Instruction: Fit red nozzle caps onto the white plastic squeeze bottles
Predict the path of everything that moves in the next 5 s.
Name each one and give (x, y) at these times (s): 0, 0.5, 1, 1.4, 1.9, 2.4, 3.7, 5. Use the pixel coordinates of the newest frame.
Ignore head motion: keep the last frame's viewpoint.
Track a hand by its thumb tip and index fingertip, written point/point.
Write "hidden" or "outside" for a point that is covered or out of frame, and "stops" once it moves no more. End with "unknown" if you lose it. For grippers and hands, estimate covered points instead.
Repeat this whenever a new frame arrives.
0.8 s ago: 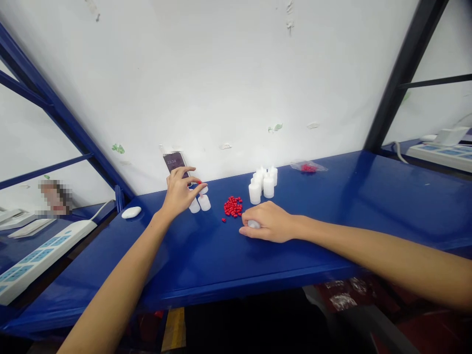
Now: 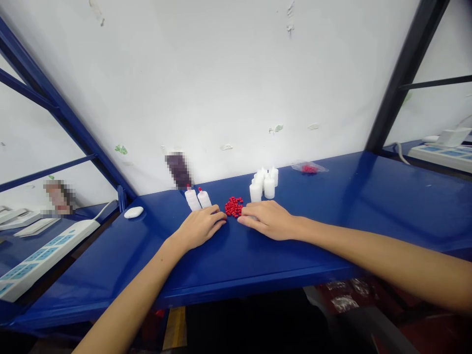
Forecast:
white squeeze bottle: (252, 217) (250, 221) (254, 226) (256, 221) (203, 181) (197, 190) hidden hidden
white squeeze bottle: hidden hidden hidden hidden hidden hidden (257, 195) (260, 215)
small red nozzle cap: (225, 218) (239, 220) hidden hidden hidden hidden hidden hidden
left hand: (224, 222)/(228, 221) (242, 223)/(241, 223) (243, 231)/(249, 230) (246, 225)/(249, 223) (200, 178)/(198, 180) (199, 183)/(198, 180) (245, 220)/(247, 220) (250, 219)/(253, 218)
right hand: (239, 220)/(250, 226) (247, 229)/(248, 224) (239, 230)/(253, 235) (242, 224)/(246, 229) (242, 211)/(245, 218) (251, 208)/(249, 210) (254, 203)/(260, 212) (250, 223)/(261, 225)

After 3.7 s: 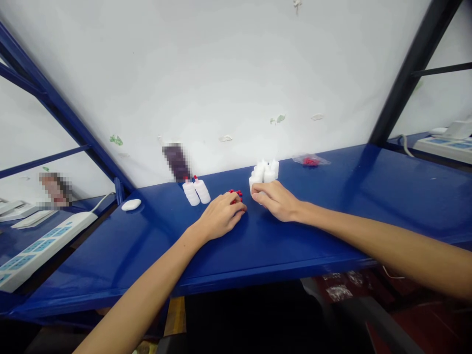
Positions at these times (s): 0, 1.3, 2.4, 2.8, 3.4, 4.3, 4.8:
white squeeze bottle: (256, 187) (260, 203) (197, 212) (187, 209) stops
left hand: (243, 212)/(246, 213) (248, 212)/(251, 211) (199, 208)/(186, 219) (191, 203)/(189, 203) (233, 210)/(236, 210) (247, 211)/(248, 209) (249, 219)/(249, 222)
right hand: (252, 195)/(259, 204) (248, 215)/(259, 217) (245, 212)/(243, 207) (246, 214)/(244, 210) (247, 200)/(251, 211) (246, 206)/(254, 225) (249, 219)/(249, 225)

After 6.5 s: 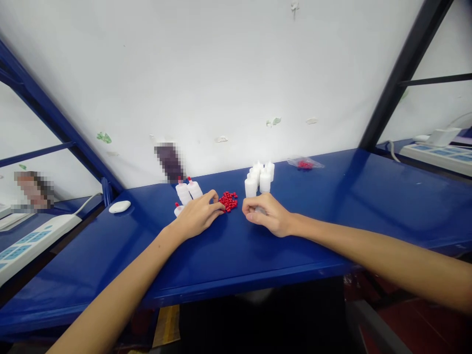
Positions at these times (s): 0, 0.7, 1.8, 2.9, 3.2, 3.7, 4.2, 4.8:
white squeeze bottle: (260, 209) (263, 205) (221, 191) hidden hidden hidden hidden hidden
white squeeze bottle: hidden hidden hidden (249, 186) (249, 186) (249, 186) (244, 189) (244, 204)
left hand: (222, 210)/(223, 209) (257, 190)/(256, 190) (215, 189)/(216, 188) (230, 212)/(230, 211) (234, 213)/(235, 212) (238, 220)/(242, 219) (237, 219)/(240, 218) (234, 214)/(239, 211)
right hand: (246, 216)/(252, 221) (256, 187)/(252, 193) (244, 197)/(239, 196) (252, 210)/(243, 216) (254, 201)/(246, 201) (244, 165)/(236, 156) (241, 175)/(232, 168) (243, 191)/(234, 193)

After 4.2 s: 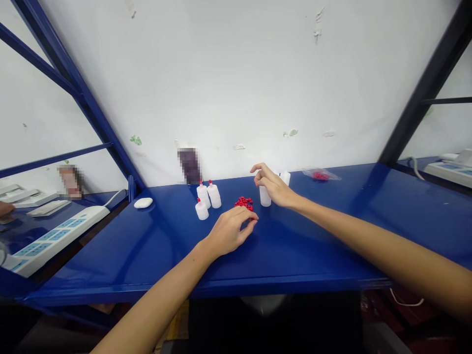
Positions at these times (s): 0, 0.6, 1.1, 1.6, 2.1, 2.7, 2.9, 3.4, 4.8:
white squeeze bottle: (265, 194) (266, 208) (271, 213) (271, 215) (279, 218) (179, 195) (192, 195) (195, 197) (198, 195)
left hand: (255, 223)/(258, 222) (253, 217)/(257, 215) (269, 187)/(270, 190) (276, 196)/(271, 199) (277, 201)/(278, 203) (176, 183)/(174, 186) (191, 183)/(192, 188) (201, 187)/(203, 189) (195, 196)/(195, 191)
right hand: (260, 181)/(251, 174) (262, 196)/(253, 197) (261, 200)/(259, 206) (262, 203)/(263, 213) (267, 192)/(270, 215) (253, 217)/(270, 215) (264, 213)/(271, 218) (274, 204)/(272, 218) (259, 212)/(271, 223)

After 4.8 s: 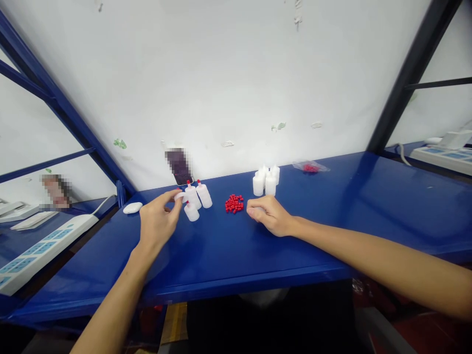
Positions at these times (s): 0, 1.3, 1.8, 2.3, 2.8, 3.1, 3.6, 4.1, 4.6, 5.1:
white squeeze bottle: hidden hidden (249, 205) (251, 200) (263, 204) (263, 207) (258, 204) (268, 214) (260, 218) (255, 217)
left hand: (182, 198)/(182, 194) (190, 229)/(195, 219) unknown
right hand: (246, 210)/(260, 220) (249, 191)/(248, 206) (247, 207)/(244, 205) (242, 204)/(241, 204) (243, 200)/(244, 200) (245, 198)/(244, 197) (253, 214)/(262, 211) (254, 197)/(265, 218) (247, 212)/(252, 220) (245, 224)/(243, 220)

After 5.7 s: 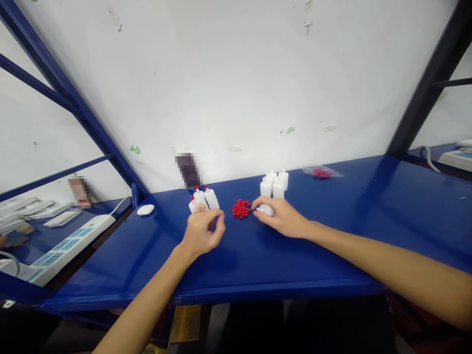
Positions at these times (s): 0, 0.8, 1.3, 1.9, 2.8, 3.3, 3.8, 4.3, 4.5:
white squeeze bottle: (265, 210) (260, 217) (262, 218) (261, 223) (218, 217) stops
white squeeze bottle: hidden hidden hidden hidden (275, 207) (264, 212) (258, 223) (258, 228) (258, 229)
left hand: (221, 216)/(223, 217) (250, 218)/(254, 214) (250, 225)/(254, 222) (251, 231)/(255, 229) (234, 221)/(234, 213) (236, 221)/(238, 217) (247, 225)/(247, 222) (249, 228)/(252, 224) (250, 228)/(253, 224)
right hand: (256, 213)/(251, 212) (250, 218)/(248, 221) (247, 221)/(256, 224) (247, 229)/(255, 232) (259, 211)/(265, 213) (252, 211)/(253, 217) (252, 228)/(253, 230) (249, 223)/(254, 236) (250, 224)/(259, 235)

